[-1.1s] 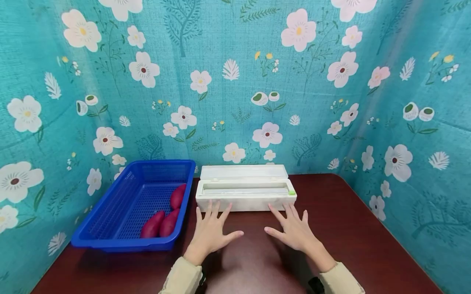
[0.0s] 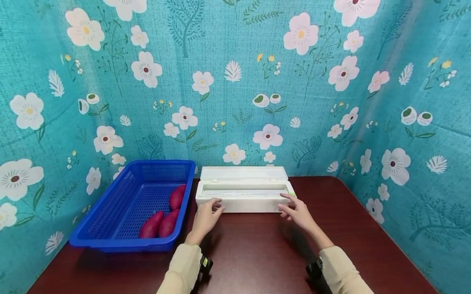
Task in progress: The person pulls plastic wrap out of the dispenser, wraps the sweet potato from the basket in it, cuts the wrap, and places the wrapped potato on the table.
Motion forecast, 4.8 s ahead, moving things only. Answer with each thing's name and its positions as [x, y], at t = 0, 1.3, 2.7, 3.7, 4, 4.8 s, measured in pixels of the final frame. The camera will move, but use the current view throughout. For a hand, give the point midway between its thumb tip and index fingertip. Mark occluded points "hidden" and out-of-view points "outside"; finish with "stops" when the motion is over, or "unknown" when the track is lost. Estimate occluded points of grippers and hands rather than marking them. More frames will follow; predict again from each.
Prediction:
clear plastic wrap sheet: [245, 194] [245, 194] [246, 195] [247, 189] [247, 187] [248, 183]
left hand: [227, 204] [217, 193] [218, 191] [215, 182] [215, 178] [215, 170]
right hand: [283, 201] [282, 197] [284, 192] [287, 184] [288, 180] [290, 172]

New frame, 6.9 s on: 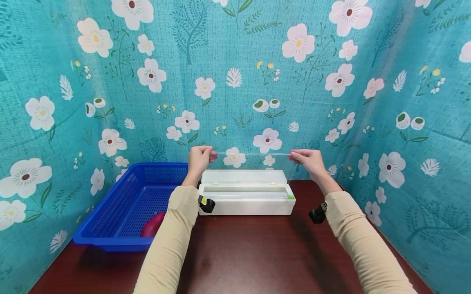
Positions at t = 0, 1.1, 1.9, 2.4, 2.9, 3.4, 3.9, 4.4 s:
clear plastic wrap sheet: [250, 171] [252, 168] [255, 190] [256, 216] [253, 237] [251, 244] stops
left hand: [217, 147] [219, 140] [217, 180] [215, 220] [213, 256] [214, 266] stops
right hand: [295, 152] [302, 146] [316, 183] [319, 224] [312, 248] [306, 264] [300, 267] [299, 267]

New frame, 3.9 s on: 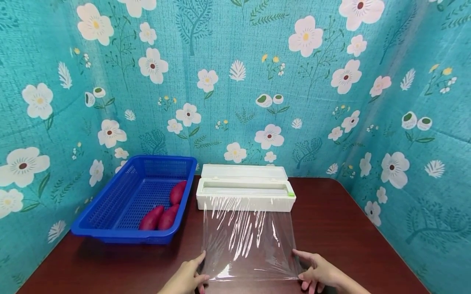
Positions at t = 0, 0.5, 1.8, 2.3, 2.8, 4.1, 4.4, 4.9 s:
left hand: [212, 266] [213, 265] [212, 230] [204, 192] [192, 174] [177, 183] [177, 187] [178, 191]

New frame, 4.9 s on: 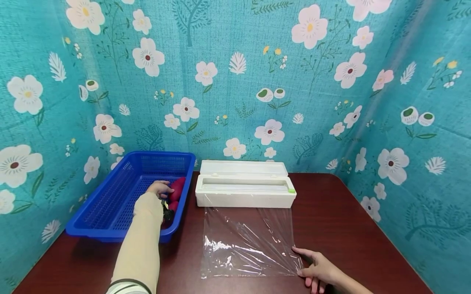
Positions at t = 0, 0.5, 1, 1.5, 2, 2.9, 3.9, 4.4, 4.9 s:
purple sweet potato: [177, 189] [176, 185] [174, 181] [182, 163] [204, 165] [240, 202] [252, 241] [254, 247] [254, 247]

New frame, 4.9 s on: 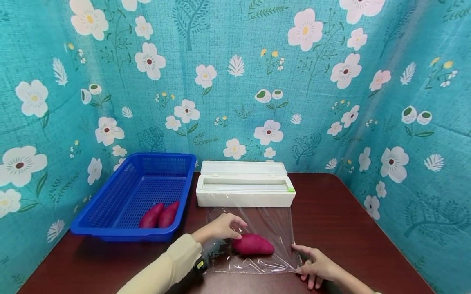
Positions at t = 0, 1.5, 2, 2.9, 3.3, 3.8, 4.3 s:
left hand: [248, 234] [215, 271] [211, 278] [214, 263] [215, 260] stops
right hand: [299, 259] [304, 258] [304, 270] [303, 260] [302, 261] stops

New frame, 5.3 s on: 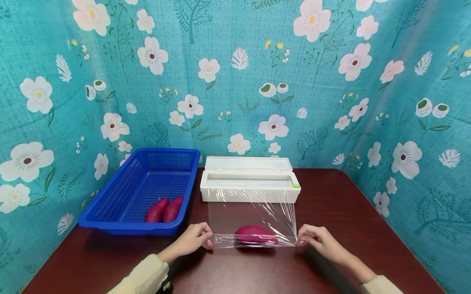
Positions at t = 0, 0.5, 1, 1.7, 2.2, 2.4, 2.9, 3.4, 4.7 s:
purple sweet potato: [256, 235] [255, 233] [254, 231] [255, 229] [255, 227] [254, 226] [253, 222] [254, 219] [254, 213]
clear plastic wrap sheet: [253, 222] [252, 221] [252, 220] [251, 218] [252, 217] [251, 216] [251, 213] [251, 210] [251, 205]
left hand: [216, 236] [215, 231] [216, 228] [219, 226] [223, 232] [225, 236] [224, 230] [226, 224] [231, 207]
right hand: [305, 239] [299, 238] [298, 237] [291, 233] [289, 235] [287, 235] [285, 229] [289, 224] [277, 211]

